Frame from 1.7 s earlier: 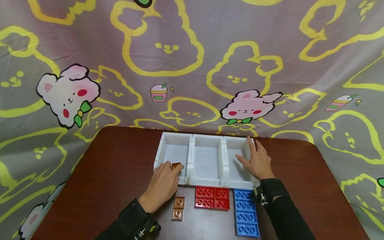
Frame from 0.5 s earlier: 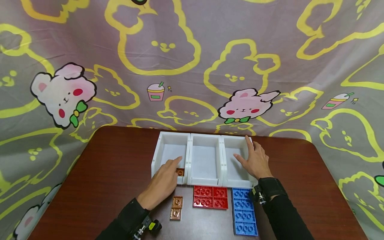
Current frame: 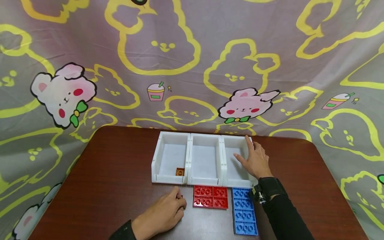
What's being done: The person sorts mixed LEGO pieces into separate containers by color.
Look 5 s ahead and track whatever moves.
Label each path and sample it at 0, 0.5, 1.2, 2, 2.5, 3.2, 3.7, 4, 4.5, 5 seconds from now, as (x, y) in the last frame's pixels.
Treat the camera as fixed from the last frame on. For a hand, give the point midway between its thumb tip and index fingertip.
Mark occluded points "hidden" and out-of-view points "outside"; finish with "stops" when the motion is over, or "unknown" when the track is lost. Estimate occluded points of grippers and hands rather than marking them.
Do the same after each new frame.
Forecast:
brown square LEGO brick: (179, 198) (181, 193) (182, 194) (182, 198) (177, 160) (182, 164) stops
brown square LEGO brick: (176, 214) (176, 214) (176, 214) (176, 214) (176, 214) (176, 214) (176, 214) (176, 214) (174, 181) (177, 153)
left hand: (181, 208) (178, 193) (180, 203) (181, 198) (177, 159) (179, 159) (177, 177) (175, 226) (174, 193) (174, 157)

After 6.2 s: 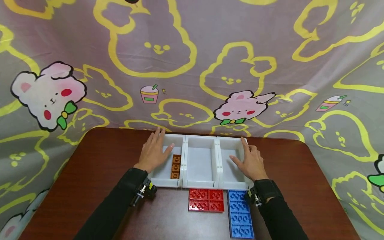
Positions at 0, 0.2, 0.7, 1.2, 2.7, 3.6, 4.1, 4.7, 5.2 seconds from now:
red rectangular LEGO brick: (199, 205) (199, 205) (199, 205) (197, 210) (193, 174) stops
red rectangular LEGO brick: (199, 194) (199, 194) (199, 194) (199, 194) (199, 194) (199, 194) (198, 194) (193, 201) (196, 189)
right hand: (234, 148) (234, 147) (206, 184) (193, 216) (190, 182) (189, 170) (197, 207) (192, 214) (195, 199)

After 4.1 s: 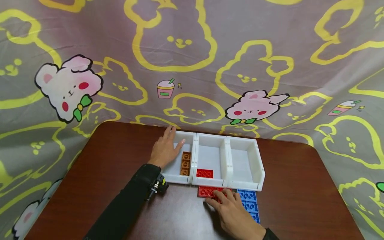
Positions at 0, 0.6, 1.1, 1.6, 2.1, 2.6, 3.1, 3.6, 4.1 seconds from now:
red rectangular LEGO brick: (205, 173) (205, 173) (205, 173) (205, 173) (205, 173) (205, 173) (203, 174) (211, 174) (213, 174)
red rectangular LEGO brick: (207, 192) (203, 198) (207, 186) (205, 162) (205, 162) (204, 166) (205, 165) (212, 165) (214, 165)
right hand: (208, 204) (202, 211) (206, 196) (208, 170) (205, 165) (203, 165) (201, 175) (210, 176) (220, 191)

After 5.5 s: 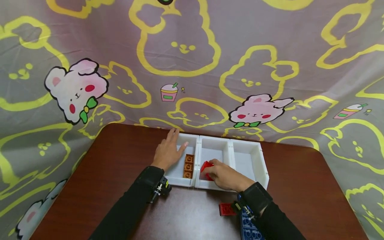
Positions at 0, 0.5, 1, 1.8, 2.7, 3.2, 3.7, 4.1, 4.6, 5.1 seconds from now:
small red LEGO brick: (227, 209) (227, 209) (226, 208) (210, 159) (205, 158) stops
blue LEGO brick: hidden hidden (249, 198) (249, 198) (249, 198) (249, 198) (249, 198) (247, 198) (249, 195) (246, 177)
right hand: (202, 176) (206, 178) (230, 222) (207, 161) (206, 150) (208, 153) (249, 190) (243, 209) (243, 202) (239, 181)

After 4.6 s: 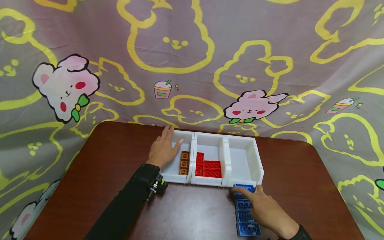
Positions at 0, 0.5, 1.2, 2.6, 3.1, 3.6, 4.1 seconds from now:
blue LEGO brick: (244, 190) (241, 173) (238, 175) stops
blue LEGO brick: (244, 205) (244, 205) (244, 205) (246, 201) (239, 167) stops
right hand: (239, 197) (235, 177) (237, 175) (240, 205) (234, 168) (236, 167) (236, 172)

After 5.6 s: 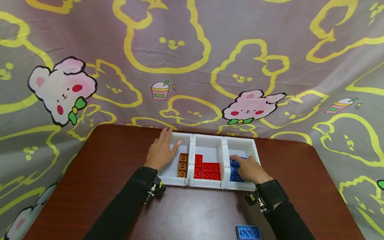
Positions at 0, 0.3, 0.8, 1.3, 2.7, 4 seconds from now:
right hand: (232, 164) (231, 164) (234, 172) (235, 175) (235, 163) (234, 167)

